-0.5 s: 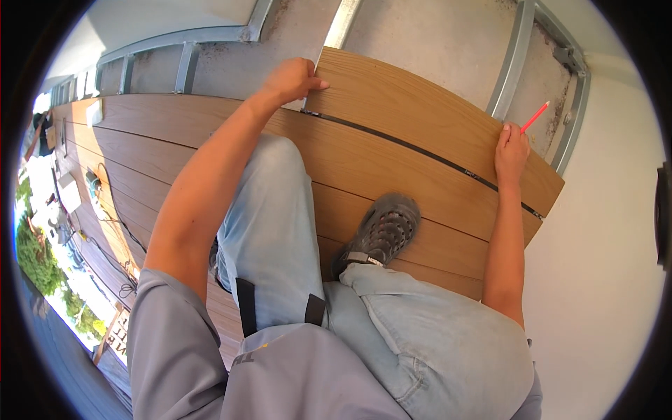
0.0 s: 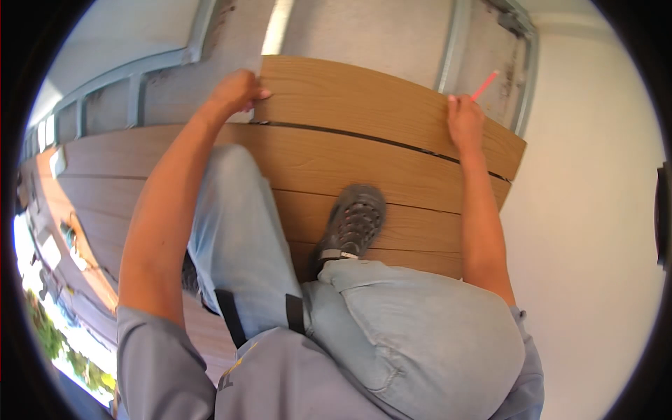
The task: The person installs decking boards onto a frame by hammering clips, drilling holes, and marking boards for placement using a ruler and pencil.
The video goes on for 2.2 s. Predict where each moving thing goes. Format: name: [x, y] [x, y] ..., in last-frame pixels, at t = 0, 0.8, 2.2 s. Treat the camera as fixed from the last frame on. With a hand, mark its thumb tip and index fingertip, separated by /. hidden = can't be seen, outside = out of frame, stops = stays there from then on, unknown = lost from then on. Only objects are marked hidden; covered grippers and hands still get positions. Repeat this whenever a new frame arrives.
short brown decking board: [388, 107] [414, 120] [394, 104]
red pencil: [484, 86] [464, 79] [428, 202]
left hand: [264, 94]/[248, 99] [243, 97]/[232, 100] [211, 182]/[203, 180]
right hand: [448, 95]/[455, 101] [437, 92]/[444, 101] [357, 188]/[353, 172]

